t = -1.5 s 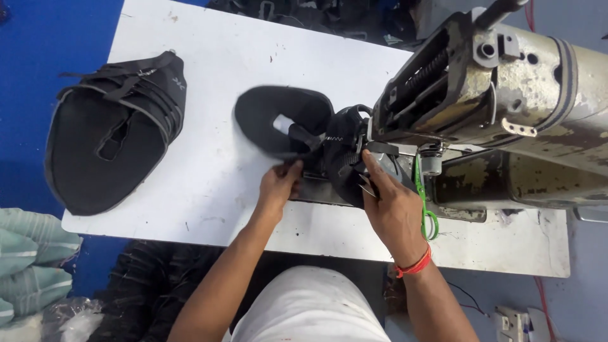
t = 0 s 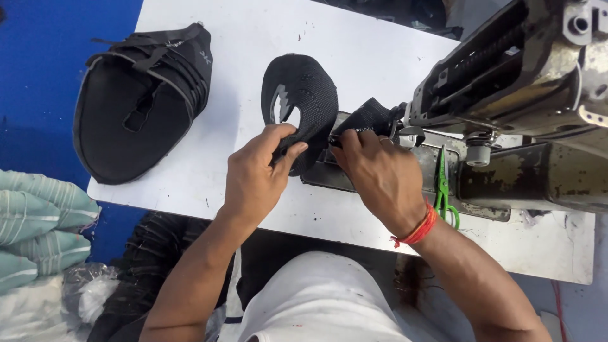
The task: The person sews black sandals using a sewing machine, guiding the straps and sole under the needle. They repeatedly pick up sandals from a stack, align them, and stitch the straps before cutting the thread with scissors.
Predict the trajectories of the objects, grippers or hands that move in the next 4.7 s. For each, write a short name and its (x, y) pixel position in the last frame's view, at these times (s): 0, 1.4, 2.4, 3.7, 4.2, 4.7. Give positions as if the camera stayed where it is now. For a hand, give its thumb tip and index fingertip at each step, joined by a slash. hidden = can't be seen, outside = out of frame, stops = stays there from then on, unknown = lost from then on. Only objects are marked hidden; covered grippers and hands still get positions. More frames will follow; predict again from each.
black sandal upper with strap: (318, 114) (382, 156) (372, 102) (355, 161) (419, 169) (396, 191)
small metal thread snips: hidden (390, 198) (437, 178) hidden hidden (398, 287)
left hand: (305, 146)/(294, 130) (357, 176)/(359, 170) (368, 136)/(356, 161) (373, 133)/(382, 115) (391, 161)/(378, 168) (375, 151)/(352, 171)
right hand: (334, 152)/(357, 151) (393, 194)/(397, 163) (430, 169)/(438, 149) unknown

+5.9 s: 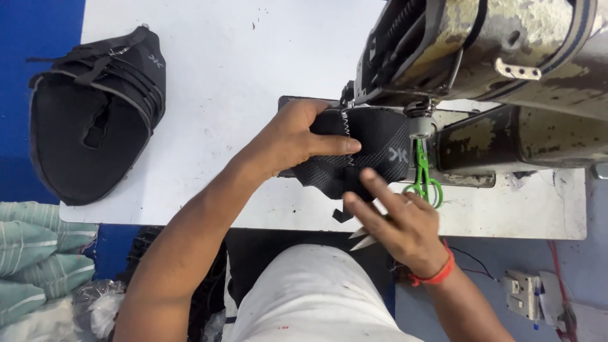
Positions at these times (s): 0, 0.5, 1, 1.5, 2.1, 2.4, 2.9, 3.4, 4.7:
black sandal upper with strap: (353, 152) (366, 173) (357, 145) (358, 144) (358, 161) (353, 194) (354, 205) (346, 157) (349, 150)
small metal thread snips: (367, 237) (394, 217) (402, 195) (400, 191) (402, 222) (404, 174) hidden hidden hidden
left hand: (356, 152)/(352, 128) (360, 173)/(354, 143) (348, 131)/(342, 131) (348, 127)/(348, 127) (348, 143)/(343, 144) (353, 174)/(343, 174) (346, 183)/(338, 183) (344, 135)/(335, 142) (344, 132)/(337, 130)
right hand: (361, 209)/(354, 198) (367, 197)/(361, 198) (368, 185)/(373, 168) (369, 184)/(374, 169) (372, 211)/(374, 197) (377, 178)/(386, 158) (358, 155)/(364, 163) (377, 123)/(376, 110) (387, 128)/(373, 115)

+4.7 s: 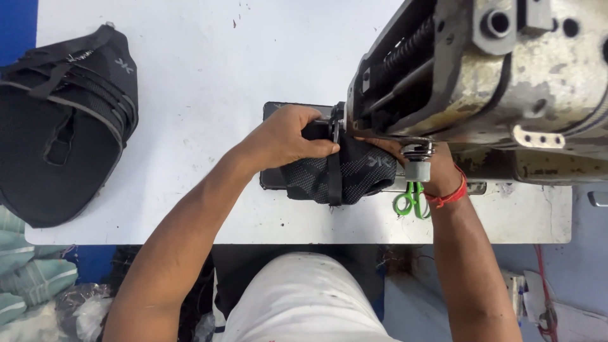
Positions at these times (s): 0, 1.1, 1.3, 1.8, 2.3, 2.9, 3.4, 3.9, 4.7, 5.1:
black sandal upper with strap: (340, 169) (334, 163) (332, 162) (330, 160) (336, 158) (331, 158) (327, 154) (320, 147) (323, 151) (324, 139)
small metal thread snips: hidden (353, 219) (351, 216) (344, 226) (336, 226) (371, 211) (373, 185) (375, 160) (399, 145) (386, 155)
left hand: (335, 151)/(327, 147) (312, 178)/(312, 142) (321, 189)/(315, 144) (320, 189)/(314, 144) (325, 176)/(313, 148) (329, 185)/(312, 149) (328, 162)/(312, 129) (332, 151)/(316, 116) (321, 97)/(312, 86) (325, 144)/(319, 116)
right hand: (379, 147)/(365, 133) (346, 196)/(341, 172) (344, 192)/(336, 177) (337, 200)/(329, 184) (327, 209)/(326, 186) (356, 186)/(355, 170) (355, 161)/(354, 144) (358, 145)/(361, 133) (391, 158)/(386, 141) (427, 136)/(418, 130)

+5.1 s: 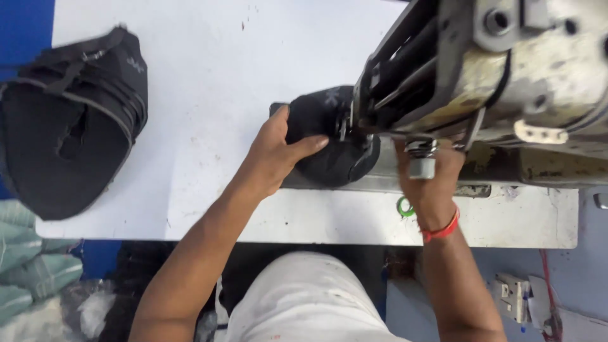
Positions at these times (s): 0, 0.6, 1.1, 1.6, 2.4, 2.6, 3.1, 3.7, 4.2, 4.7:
black sandal upper with strap: (328, 135) (326, 129) (326, 128) (334, 143) (325, 132) (325, 131) (311, 126) (309, 108) (301, 98) (308, 95)
small metal thread snips: (390, 153) (365, 172) (367, 163) (379, 209) (365, 197) (365, 194) (361, 195) (358, 175) hidden hidden
left hand: (329, 140)/(324, 112) (327, 132)/(316, 109) (329, 128)/(313, 111) (311, 162)/(317, 153) (316, 162)/(317, 156) (316, 162)/(318, 156) (322, 164)/(322, 154) (325, 147)/(326, 141) (316, 138)/(319, 135) (214, 134)/(220, 143)
right hand: (431, 134)/(422, 128) (357, 165)/(354, 131) (363, 164)/(361, 126) (355, 194)/(369, 169) (352, 178)/(353, 157) (354, 176)/(352, 155) (343, 172)/(349, 151) (353, 158)/(350, 139) (350, 157)/(354, 137) (378, 179)/(376, 166)

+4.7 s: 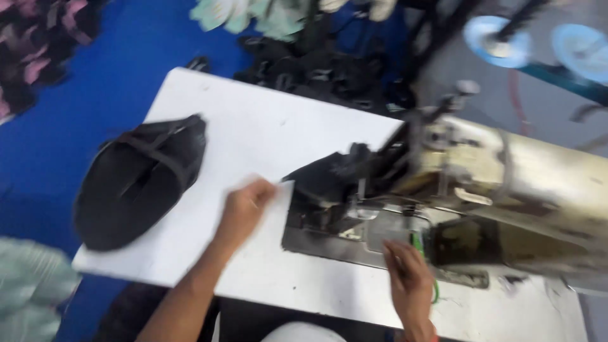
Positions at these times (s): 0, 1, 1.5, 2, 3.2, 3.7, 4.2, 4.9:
black sandal upper with strap: (131, 192) (117, 193) (281, 250) (277, 260) (367, 254) (366, 242) (354, 268) (376, 228)
left hand: (273, 187)/(273, 195) (207, 179)/(188, 173) (302, 287)/(297, 260) (274, 250)/(270, 245) (375, 250)/(362, 237) (376, 237)/(362, 226) (365, 255)/(358, 234) (365, 244)/(366, 213)
right hand: (386, 257)/(386, 245) (360, 290)/(365, 277) (334, 284)/(341, 268) (395, 330)/(391, 328) (397, 245)/(415, 235) (400, 230)/(406, 215) (399, 259)/(403, 248) (404, 239)/(405, 236)

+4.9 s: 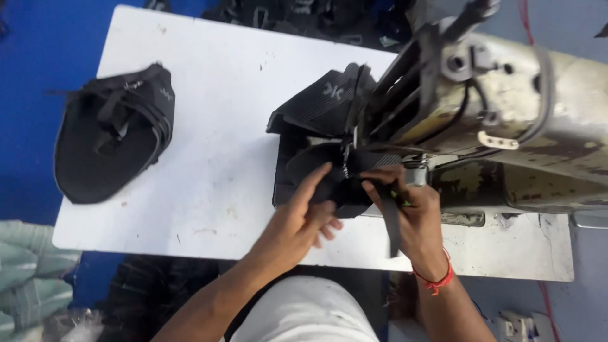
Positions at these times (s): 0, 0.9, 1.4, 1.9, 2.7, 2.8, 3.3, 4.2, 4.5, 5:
black sandal upper with strap: (340, 179) (334, 180) (332, 179) (334, 177) (330, 173) (330, 173) (326, 183) (323, 187) (320, 189) (316, 193)
small metal thread snips: (401, 195) (359, 272) (357, 271) (356, 270) (368, 201) (367, 191) (370, 171) hidden hidden hidden
left hand: (328, 201)/(325, 166) (328, 214)/(328, 173) (321, 205)/(327, 174) (335, 205)/(329, 174) (330, 189)/(322, 163) (329, 180)/(321, 156) (333, 165)/(320, 142) (335, 165)/(322, 135) (335, 165)/(324, 135) (326, 158)/(322, 139)
right hand: (368, 186)/(368, 183) (345, 247)/(342, 236) (348, 247)/(340, 235) (345, 246)/(339, 232) (353, 186)/(356, 169) (354, 177)/(357, 161) (361, 162)/(361, 154) (377, 157)/(367, 145) (364, 150)/(364, 142) (381, 168)/(367, 172)

